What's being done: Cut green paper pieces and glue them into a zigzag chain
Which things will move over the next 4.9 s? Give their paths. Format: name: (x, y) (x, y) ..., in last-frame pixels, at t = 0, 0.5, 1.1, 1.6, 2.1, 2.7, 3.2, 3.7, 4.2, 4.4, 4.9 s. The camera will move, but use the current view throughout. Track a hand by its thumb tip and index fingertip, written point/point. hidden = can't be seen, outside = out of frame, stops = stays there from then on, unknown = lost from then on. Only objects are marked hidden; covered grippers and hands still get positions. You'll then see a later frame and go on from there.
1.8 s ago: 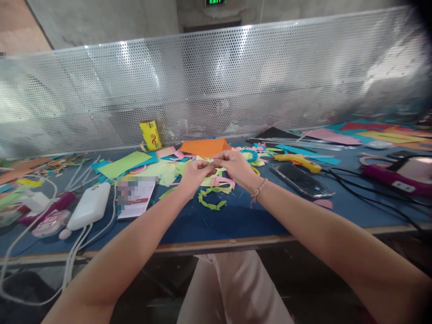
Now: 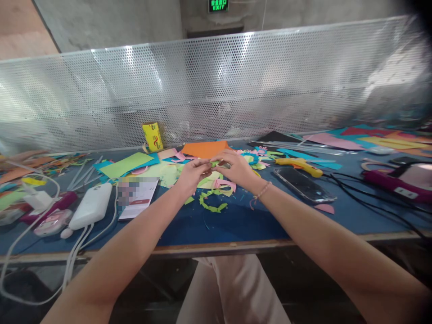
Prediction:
left hand: (214, 166)/(212, 163) (215, 165)/(213, 163) (212, 168)/(217, 167) (211, 161)/(212, 164) (214, 164)/(215, 168) (212, 164)/(213, 167) (213, 164)/(211, 163) (212, 163)/(210, 162) (211, 166)/(212, 161) (214, 167)/(213, 164) (212, 167)/(203, 161)
right hand: (214, 167)/(209, 165) (211, 166)/(215, 162) (212, 169)/(217, 167) (212, 172)/(210, 166) (212, 171)/(213, 169) (212, 170)/(212, 162) (210, 165)/(212, 164) (214, 157)/(216, 163) (213, 163)/(212, 160) (213, 165)/(213, 162) (215, 166)/(211, 166)

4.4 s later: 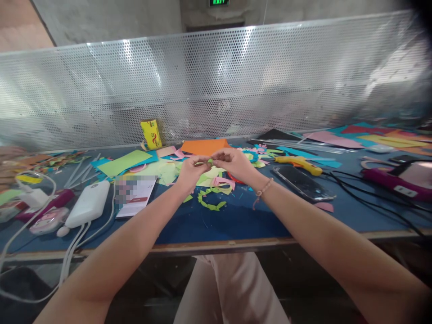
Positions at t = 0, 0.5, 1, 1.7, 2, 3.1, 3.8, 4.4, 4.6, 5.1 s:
left hand: (213, 165)/(212, 161) (211, 165)/(201, 158) (212, 168)/(200, 161) (212, 167)/(198, 162) (209, 167)/(202, 161) (210, 165)/(200, 160) (216, 163)/(206, 161) (211, 160)/(199, 160) (210, 159)/(202, 161) (206, 157)/(202, 152)
right hand: (212, 163)/(212, 160) (214, 164)/(209, 163) (214, 165)/(212, 168) (213, 166)/(211, 167) (216, 168)/(208, 168) (209, 161)/(213, 162) (210, 163)/(219, 164) (211, 162)/(212, 162) (214, 155)/(214, 160) (216, 159)/(217, 162)

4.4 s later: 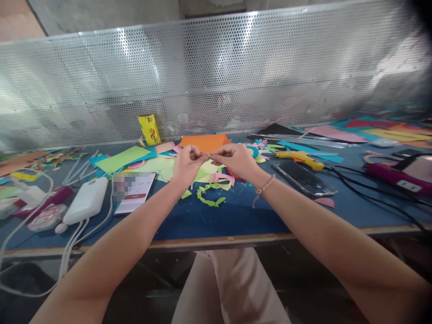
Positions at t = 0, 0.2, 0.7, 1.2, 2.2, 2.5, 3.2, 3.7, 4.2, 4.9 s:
small green paper piece: (209, 157) (210, 156) (213, 153) (218, 151) (214, 155) (213, 156) (216, 155) (213, 156) stops
green zigzag paper chain: (211, 195) (211, 195) (211, 195) (211, 195) (208, 179) (210, 183) (216, 188) (208, 169) stops
left hand: (210, 156)/(198, 156) (209, 154)/(200, 156) (204, 152)/(201, 147) (222, 191)/(212, 183) (212, 171)/(207, 165) (209, 175)/(210, 170) (221, 174)/(218, 178) (211, 161)/(208, 161) (211, 164)/(210, 160) (210, 155)/(206, 157)
right hand: (209, 157)/(211, 158) (213, 150)/(212, 156) (215, 154)/(216, 157) (219, 152)/(221, 153) (215, 160)/(217, 159) (213, 162)/(217, 160) (217, 155)/(221, 154) (214, 158)/(218, 156) (213, 160)/(217, 158) (212, 154)/(216, 156)

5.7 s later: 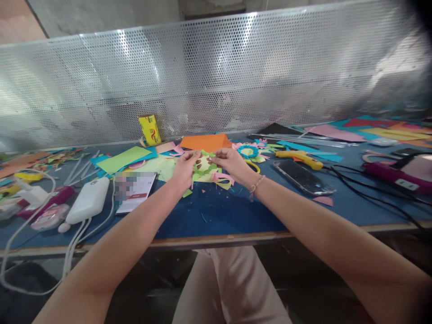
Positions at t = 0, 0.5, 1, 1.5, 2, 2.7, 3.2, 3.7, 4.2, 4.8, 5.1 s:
small green paper piece: (208, 155) (209, 155) (208, 155) (209, 155) (211, 155) (213, 152) (214, 152) (214, 149) (216, 147) (215, 148) (213, 150)
left hand: (201, 151)/(200, 153) (202, 152)/(201, 154) (204, 153)/(202, 154) (205, 157)/(204, 155) (206, 155)/(204, 155) (208, 156)/(203, 154) (203, 155)/(201, 153) (201, 153)/(199, 153) (207, 159)/(202, 154) (204, 157)/(200, 151) (206, 154)/(203, 152)
right hand: (208, 160)/(211, 157) (207, 161)/(210, 154) (207, 160)/(210, 158) (208, 161)/(213, 158) (210, 161)/(213, 157) (212, 159)/(214, 155) (212, 157)/(216, 154) (214, 154)/(219, 151) (216, 151)/(220, 149) (216, 153)/(219, 150) (213, 154)/(217, 152)

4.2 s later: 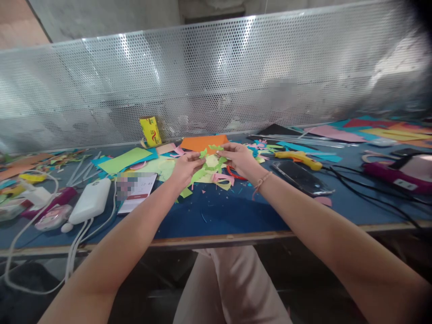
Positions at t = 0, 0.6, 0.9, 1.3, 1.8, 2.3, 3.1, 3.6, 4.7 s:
green zigzag paper chain: (211, 163) (209, 163) (209, 162) (209, 162) (210, 163) (211, 163) (211, 163) (210, 162) (208, 191)
left hand: (207, 159)/(202, 155) (204, 158)/(200, 152) (206, 155)/(203, 153) (205, 158)/(201, 154) (206, 156)/(203, 154) (206, 156)/(203, 155) (203, 154)/(201, 154) (203, 154)/(200, 155) (202, 180)/(208, 179)
right hand: (215, 152)/(219, 150) (215, 154)/(218, 151) (213, 155)/(217, 153) (216, 150)/(218, 152) (215, 152)/(218, 153) (215, 152)/(218, 152) (216, 152)/(217, 153) (216, 151)/(216, 153) (292, 158)/(302, 160)

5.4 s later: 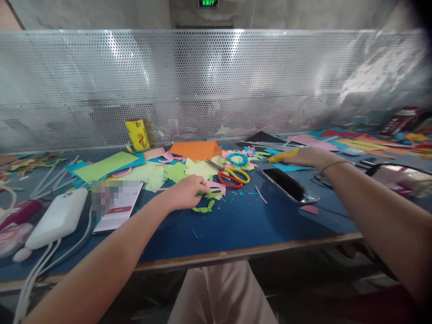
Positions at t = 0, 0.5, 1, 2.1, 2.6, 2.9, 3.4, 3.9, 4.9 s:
yellow hot glue gun: (254, 165) (224, 165) (221, 172) (229, 167) (228, 174) (229, 174) (240, 162) (255, 164) (290, 168)
left hand: (198, 195)/(211, 196) (199, 194)/(205, 197) (199, 196)/(202, 198) (197, 198)/(202, 195) (199, 197)/(202, 194) (198, 198)/(202, 194) (200, 196)/(203, 192) (199, 195)/(202, 190) (194, 195)/(197, 190)

